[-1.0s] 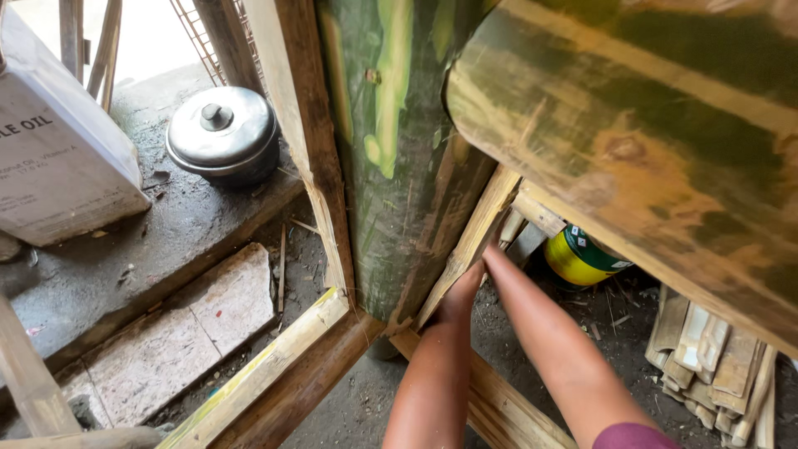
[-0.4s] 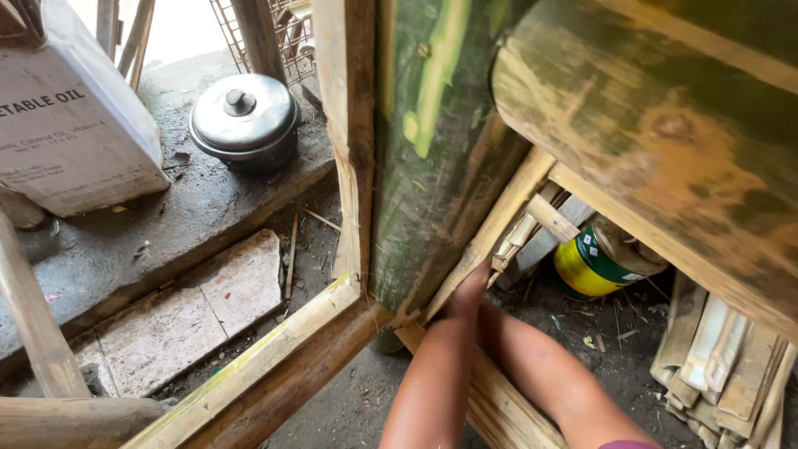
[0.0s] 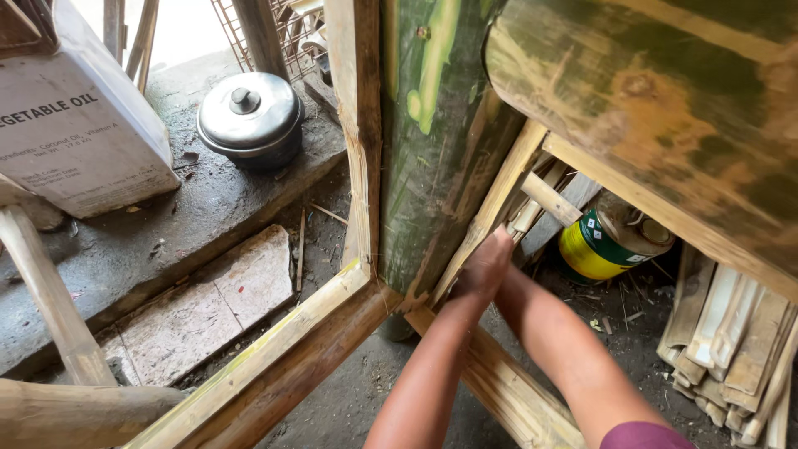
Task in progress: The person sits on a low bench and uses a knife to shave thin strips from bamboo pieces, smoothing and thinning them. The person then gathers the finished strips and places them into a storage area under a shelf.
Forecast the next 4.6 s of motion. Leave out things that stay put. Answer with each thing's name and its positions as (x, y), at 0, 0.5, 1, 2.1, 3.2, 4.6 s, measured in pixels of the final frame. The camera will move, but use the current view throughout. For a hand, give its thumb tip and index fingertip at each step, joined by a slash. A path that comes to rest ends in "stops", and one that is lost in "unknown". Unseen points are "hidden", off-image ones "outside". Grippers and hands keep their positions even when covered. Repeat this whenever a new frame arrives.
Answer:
left hand: (494, 230)/(489, 229) (501, 252)/(489, 255) outside unknown
right hand: (482, 210)/(468, 208) (492, 229)/(478, 232) outside unknown

